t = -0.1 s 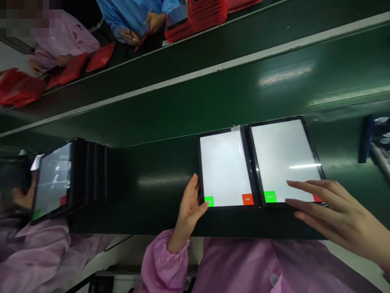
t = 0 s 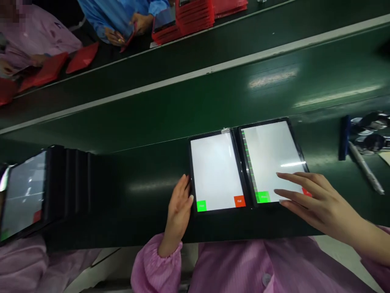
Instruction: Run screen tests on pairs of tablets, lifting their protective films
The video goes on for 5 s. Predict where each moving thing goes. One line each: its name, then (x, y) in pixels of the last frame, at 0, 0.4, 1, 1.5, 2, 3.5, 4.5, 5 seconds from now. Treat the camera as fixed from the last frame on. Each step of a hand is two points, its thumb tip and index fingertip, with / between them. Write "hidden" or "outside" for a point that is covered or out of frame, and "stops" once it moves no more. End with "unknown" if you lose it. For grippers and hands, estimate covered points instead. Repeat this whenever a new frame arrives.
left hand: (193, 195)/(185, 175) (204, 186)/(190, 165) (230, 139)/(230, 133) (188, 127)/(192, 132) (195, 135)/(202, 135) (192, 178)/(190, 165) (201, 150)/(201, 141) (201, 152)/(201, 145)
right hand: (285, 201)/(276, 196) (284, 193)/(270, 181) (274, 117)/(268, 118) (272, 113)/(259, 124) (273, 112)/(259, 125) (289, 154)/(281, 152) (250, 147)/(246, 142) (251, 140)/(247, 137)

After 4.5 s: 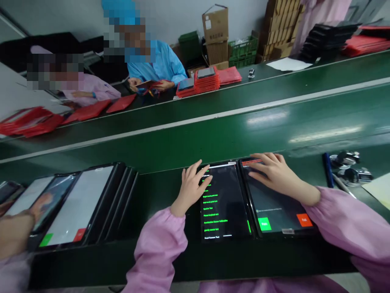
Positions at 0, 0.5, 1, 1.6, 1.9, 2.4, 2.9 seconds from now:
left hand: (209, 177)/(209, 169) (209, 179)/(209, 172) (209, 179)/(210, 172) (197, 174)/(193, 169) (197, 167)/(197, 164) (209, 175)/(199, 164) (210, 175)/(200, 163)
right hand: (250, 175)/(247, 171) (251, 169)/(247, 167) (251, 169)/(246, 168) (279, 161)/(276, 151) (279, 157)/(275, 149) (280, 161)/(277, 152) (280, 163)/(278, 151)

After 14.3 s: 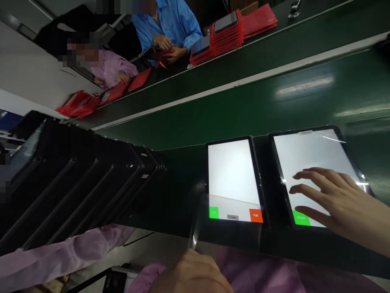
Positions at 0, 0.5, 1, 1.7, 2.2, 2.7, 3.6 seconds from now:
clear protective film: hidden hidden (224, 180) (225, 117) (222, 140) (228, 183) (232, 183)
right hand: (299, 203)/(292, 198) (301, 153)/(290, 133) (250, 223)/(256, 230) (238, 112)/(245, 109) (245, 142)/(243, 142) (255, 187)/(241, 181) unknown

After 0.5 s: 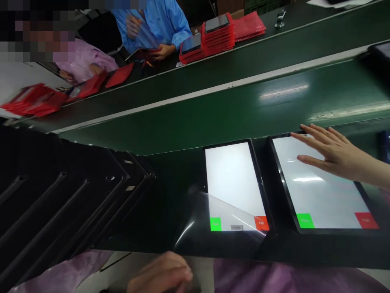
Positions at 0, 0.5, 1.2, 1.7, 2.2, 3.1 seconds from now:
clear protective film: hidden (226, 187) (226, 119) (224, 144) (233, 192) (236, 190)
right hand: (299, 156)/(287, 136) (258, 233)/(264, 239) (241, 114)/(248, 111) (251, 147)/(249, 146) (264, 195)/(248, 188) unknown

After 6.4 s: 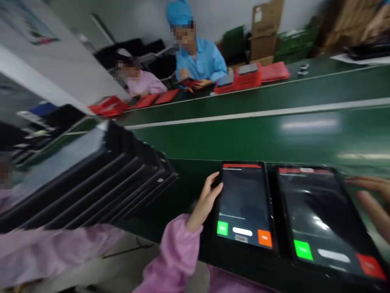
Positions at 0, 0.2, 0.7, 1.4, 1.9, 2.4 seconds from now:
left hand: (223, 182)/(221, 173) (217, 214)/(214, 198) (217, 219)/(209, 199) (229, 178)/(232, 174) stops

